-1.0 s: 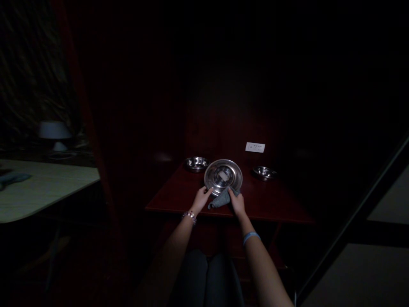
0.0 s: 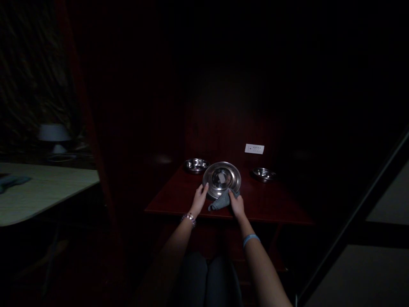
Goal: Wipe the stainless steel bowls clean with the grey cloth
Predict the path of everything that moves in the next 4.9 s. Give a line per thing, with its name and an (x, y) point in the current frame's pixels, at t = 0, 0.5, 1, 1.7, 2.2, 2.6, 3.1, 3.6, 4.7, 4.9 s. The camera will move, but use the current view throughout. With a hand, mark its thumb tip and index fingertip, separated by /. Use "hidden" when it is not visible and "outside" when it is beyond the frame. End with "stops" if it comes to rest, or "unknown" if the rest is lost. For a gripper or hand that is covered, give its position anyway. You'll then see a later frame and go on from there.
left hand: (209, 186)/(211, 184) (216, 192)/(214, 192) (209, 186)/(212, 185) (209, 187)/(208, 181) (217, 194)/(213, 187) (208, 187)/(209, 183) (216, 192)/(214, 191) (214, 189)/(213, 187) stops

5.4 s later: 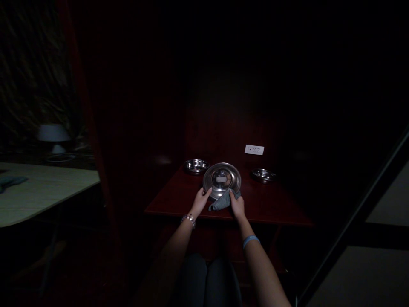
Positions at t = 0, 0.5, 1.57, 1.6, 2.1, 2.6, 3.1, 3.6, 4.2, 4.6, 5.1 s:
left hand: (212, 189)/(212, 187) (214, 192)/(212, 187) (213, 193)/(212, 188) (213, 193)/(212, 188) (214, 193)/(212, 188) (213, 192)/(213, 188) (213, 191)/(212, 187) (210, 188)/(209, 186) (218, 196)/(214, 190) stops

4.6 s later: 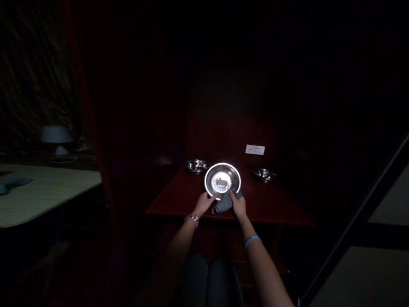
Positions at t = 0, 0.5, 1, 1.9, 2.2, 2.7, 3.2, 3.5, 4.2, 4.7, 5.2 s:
left hand: (218, 194)/(217, 193) (218, 195)/(217, 193) (209, 189)/(211, 190) (217, 194)/(215, 189) (213, 193)/(212, 186) (207, 187)/(208, 184) (209, 188)/(209, 185) (213, 192)/(210, 185) stops

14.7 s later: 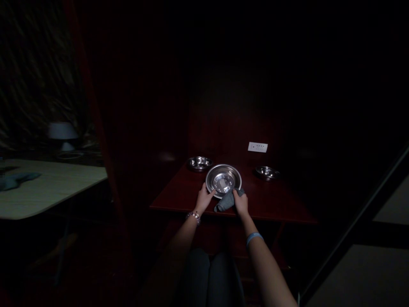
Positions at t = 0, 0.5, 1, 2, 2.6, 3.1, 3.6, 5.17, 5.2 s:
stainless steel bowl: (224, 182) (224, 182) (224, 182) (224, 182) (227, 181) (226, 182) (225, 182) (215, 178) (215, 178)
grey cloth: (227, 201) (227, 201) (227, 201) (227, 201) (230, 199) (230, 201) (235, 193) (231, 196) (231, 196)
left hand: (216, 191)/(213, 184) (217, 191)/(214, 184) (217, 191)/(213, 184) (216, 190)/(212, 182) (218, 197)/(220, 185) (224, 197)/(219, 196) (220, 194)/(216, 192) unknown
right hand: (234, 190)/(232, 193) (234, 189)/(232, 194) (234, 190)/(232, 194) (234, 190)/(232, 195) (237, 190)/(236, 193) (237, 189)/(235, 193) (247, 186)/(239, 185) (241, 186)/(234, 190) (241, 186)/(234, 190)

